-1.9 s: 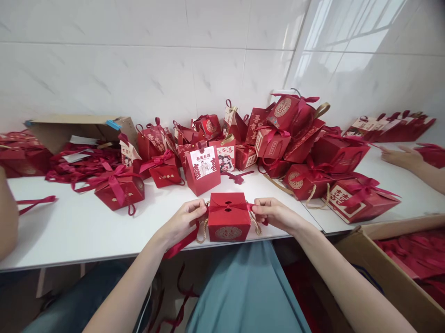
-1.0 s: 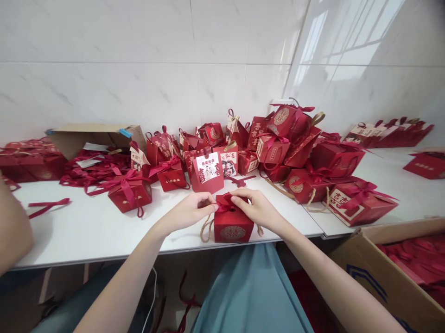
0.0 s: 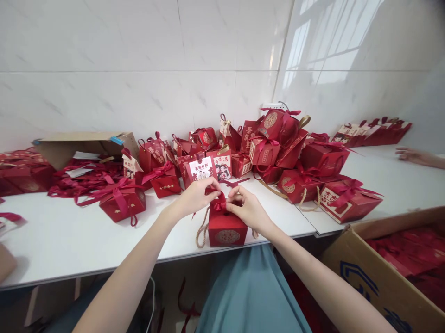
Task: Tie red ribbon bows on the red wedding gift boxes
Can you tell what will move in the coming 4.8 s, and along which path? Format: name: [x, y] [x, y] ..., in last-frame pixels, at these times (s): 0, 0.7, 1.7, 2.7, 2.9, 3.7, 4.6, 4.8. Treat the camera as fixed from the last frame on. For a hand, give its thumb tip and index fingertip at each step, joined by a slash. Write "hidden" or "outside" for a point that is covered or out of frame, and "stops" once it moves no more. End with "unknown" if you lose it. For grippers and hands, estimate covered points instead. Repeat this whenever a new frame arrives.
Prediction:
left hand: [219, 193]/[220, 194] [225, 206]/[229, 211] [219, 197]/[221, 207] [217, 210]/[217, 213] [215, 212]/[216, 214] [211, 211]/[210, 219] [215, 215]/[211, 218] [214, 215]/[218, 212]
right hand: [226, 205]/[230, 199] [227, 201]/[231, 202] [234, 204]/[230, 210] [242, 208]/[247, 218] [233, 209]/[250, 221] [234, 208]/[244, 218] [216, 208]/[219, 213] [220, 203]/[218, 207]

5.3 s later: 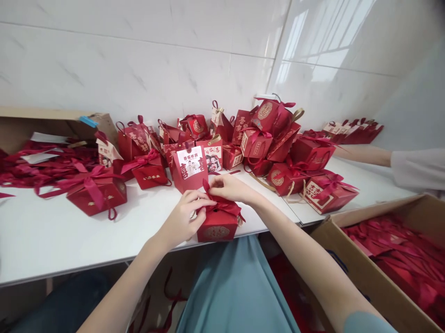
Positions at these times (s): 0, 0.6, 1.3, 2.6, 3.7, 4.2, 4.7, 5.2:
left hand: [204, 207]/[217, 207] [203, 209]/[217, 209] [204, 209]/[216, 208] [206, 213]/[203, 203] [203, 207]/[196, 216] [204, 210]/[198, 211] [202, 213]/[215, 207] [203, 215]/[221, 207]
right hand: [212, 192]/[210, 194] [216, 185]/[214, 181] [230, 188]/[236, 194] [239, 213]/[240, 204] [232, 199]/[241, 212] [230, 191]/[236, 195] [208, 194]/[213, 198] [212, 192]/[207, 189]

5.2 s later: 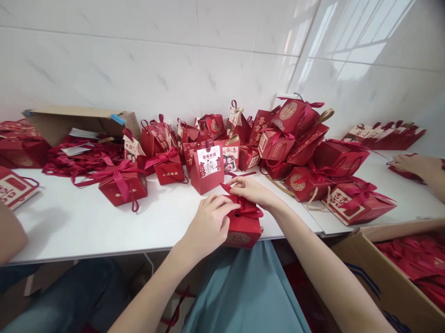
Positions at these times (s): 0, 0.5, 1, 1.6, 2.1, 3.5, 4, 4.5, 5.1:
red gift box with gold emblem, rope handles and ribbon: [242, 224] [242, 224] [241, 223] [243, 224] [242, 224] [240, 223] [234, 218] [220, 221] [229, 222]
left hand: [223, 214]/[240, 208] [222, 215]/[242, 208] [223, 216]/[242, 209] [224, 215]/[244, 205] [224, 215]/[245, 207] [229, 206]/[215, 217] [213, 208]/[199, 193] [198, 214]/[195, 201] [210, 206]/[208, 213]
right hand: [230, 192]/[226, 188] [225, 186]/[234, 191] [227, 186]/[227, 188] [241, 182]/[238, 197] [235, 188]/[238, 189] [256, 206]/[264, 220] [271, 205]/[256, 205] [251, 242]/[250, 204] [235, 244]/[244, 193]

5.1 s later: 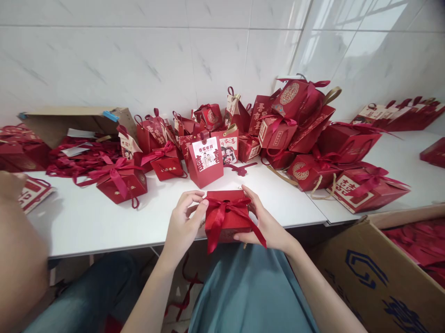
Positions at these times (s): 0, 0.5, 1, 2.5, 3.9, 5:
red gift box with gold emblem, rope handles and ribbon: [227, 216] [228, 218] [229, 218] [253, 225] [307, 206] [390, 223]
left hand: [207, 200]/[205, 208] [197, 201]/[199, 212] [210, 200]/[209, 206] [255, 256]/[263, 262] [254, 214]/[253, 203] [242, 215]/[267, 207]
right hand: [234, 237]/[242, 185] [236, 241]/[243, 188] [236, 240]/[243, 188] [254, 240]/[293, 196] [334, 218]/[326, 188] [374, 242]/outside

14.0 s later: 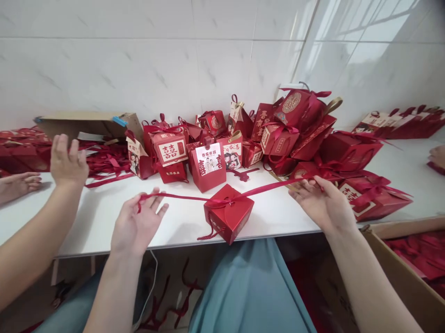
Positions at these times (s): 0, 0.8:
small red gift box with gold lettering and ribbon: [229, 214] [230, 226]
left hand: [141, 194]/[141, 199] [186, 130]/[194, 141]
right hand: [316, 174]/[313, 191] [306, 110]/[274, 138]

